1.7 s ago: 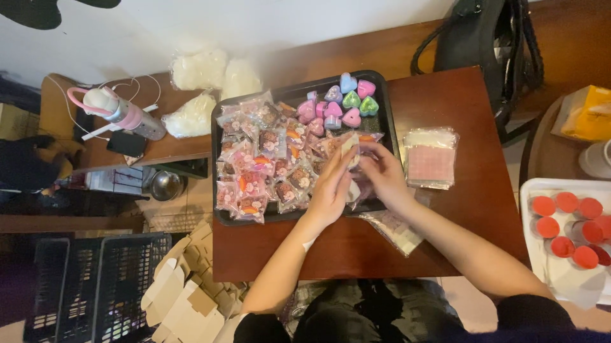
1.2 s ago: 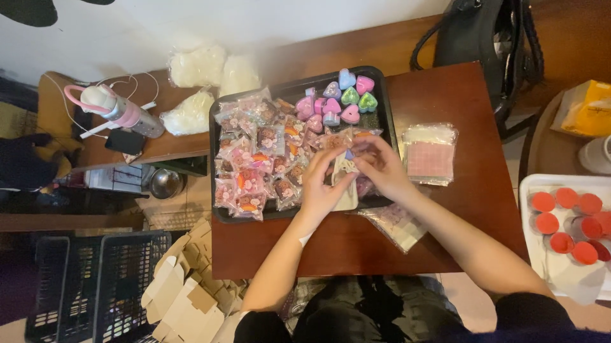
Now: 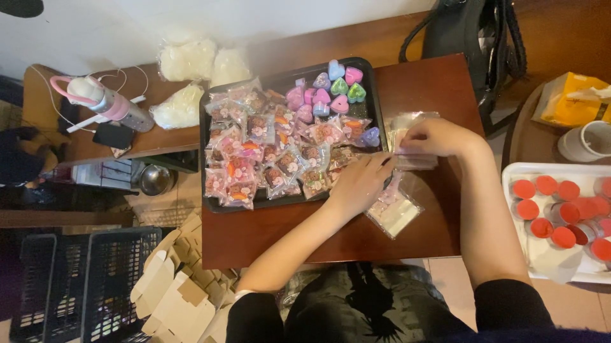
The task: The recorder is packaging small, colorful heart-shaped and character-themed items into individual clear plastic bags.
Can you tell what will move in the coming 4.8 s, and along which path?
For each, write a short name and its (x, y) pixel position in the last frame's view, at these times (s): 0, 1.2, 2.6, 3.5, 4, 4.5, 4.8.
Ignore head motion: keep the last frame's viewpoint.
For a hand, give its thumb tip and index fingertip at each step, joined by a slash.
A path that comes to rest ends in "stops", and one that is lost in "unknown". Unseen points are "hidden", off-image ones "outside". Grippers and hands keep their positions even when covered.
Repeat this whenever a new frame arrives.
blue-purple heart-shaped piece: (370, 137) hidden (366, 143) (353, 145) (359, 139) stops
clear bag with pink print: (415, 150) (370, 123) (339, 153) (340, 154) (344, 151) stops
left hand: (380, 180)/(391, 157) (363, 149)/(369, 139) (342, 154)/(341, 147) (345, 160)/(339, 145) (344, 154)/(343, 137) (349, 158)/(343, 140) (351, 159)/(343, 140)
right hand: (406, 145)/(406, 147) (386, 116)/(382, 112) (359, 155)/(357, 133) (345, 163)/(361, 140) (357, 150)/(366, 134) (356, 150)/(368, 136) (359, 147)/(375, 137)

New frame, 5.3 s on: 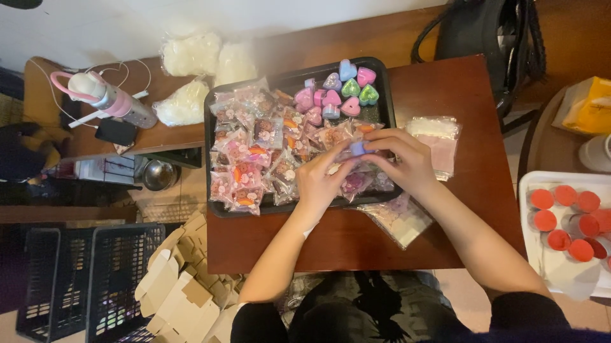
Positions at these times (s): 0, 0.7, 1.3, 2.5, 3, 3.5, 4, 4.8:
blue-purple heart-shaped piece: (357, 149) (349, 153) (358, 160) (358, 162) (360, 139) hidden hidden hidden
pink and blue heart-shaped piece: (350, 107) (350, 107) (350, 107) (350, 107) (350, 107) (350, 107) (350, 111) (353, 143)
clear bag with pink print: (349, 155) (349, 155) (358, 157) (358, 160) (360, 138) hidden hidden hidden
crumpled off-white wipe: (333, 169) (327, 167) (324, 162) (321, 163) (328, 162) (335, 161) (326, 146) (350, 159)
left hand: (355, 161)/(348, 140) (349, 160)/(348, 139) (346, 155)/(348, 142) (345, 158)/(340, 129) (354, 161)/(353, 156) (341, 161)/(334, 132) (328, 147)/(316, 126) (344, 169)/(352, 134)
right hand: (364, 157)/(367, 145) (360, 161)/(367, 142) (370, 147)/(366, 141) (369, 149)/(370, 140) (409, 109)/(410, 107) (356, 125)/(361, 108) (349, 117)/(357, 100) (361, 163)/(361, 145)

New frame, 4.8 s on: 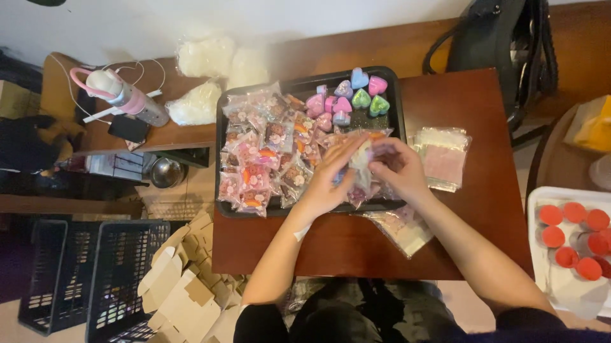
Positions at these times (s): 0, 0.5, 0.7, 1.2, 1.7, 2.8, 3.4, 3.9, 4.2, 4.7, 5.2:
pink and blue heart-shaped piece: (362, 146) (363, 167) (360, 167) (365, 161) (394, 141) (394, 141) (394, 141) (394, 141) (394, 141) (395, 142) (380, 151)
clear bag with pink print: (442, 161) (442, 161) (442, 161) (442, 161) hidden (432, 132) (505, 100) (380, 141) (357, 152) (348, 148) (356, 149)
crumpled off-white wipe: (360, 162) (352, 167) (349, 166) (355, 163) hidden hidden hidden hidden hidden (321, 156) hidden
left hand: (353, 172)/(363, 138) (355, 173)/(359, 148) (349, 173)/(351, 151) (361, 169)/(361, 148) (345, 164)/(357, 147) (431, 205)/(418, 167) (432, 210)/(412, 183) (366, 148)/(373, 142) (349, 158)/(355, 154) (342, 146)/(338, 139) (348, 151)/(345, 145)
right hand: (370, 167)/(370, 149) (365, 176)/(363, 156) (363, 178)/(360, 149) (365, 170)/(368, 150) (390, 150)/(394, 120) (432, 120)/(435, 118) (544, 87)/(545, 90) (382, 153)/(384, 150) (352, 188)/(354, 173) (398, 159)/(400, 129) (383, 169)/(380, 143)

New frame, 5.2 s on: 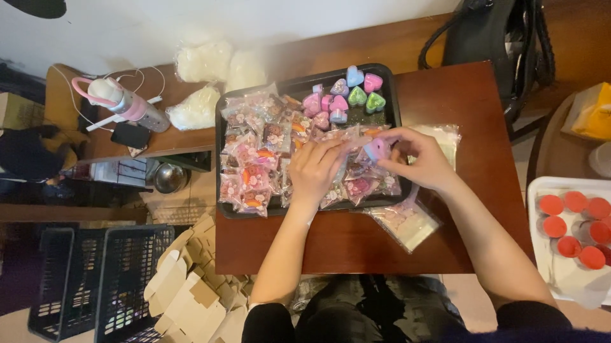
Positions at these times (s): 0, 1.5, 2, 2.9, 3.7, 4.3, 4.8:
pink and blue heart-shaped piece: (377, 150) (368, 146) (356, 156) (361, 164) (369, 165) stops
clear bag with pink print: (351, 148) (360, 151) (356, 152) (361, 157) (368, 161) stops
left hand: (345, 150)/(342, 144) (363, 162)/(358, 146) (364, 163)/(355, 149) (348, 149)/(349, 144) (357, 155)/(355, 152) (351, 151)/(347, 149) (346, 155)/(355, 155)
right hand: (381, 167)/(378, 141) (372, 158)/(376, 142) (374, 157)/(369, 145) (378, 154)/(378, 147) (380, 150)/(380, 143) (385, 148)/(384, 142) (394, 149)/(392, 149)

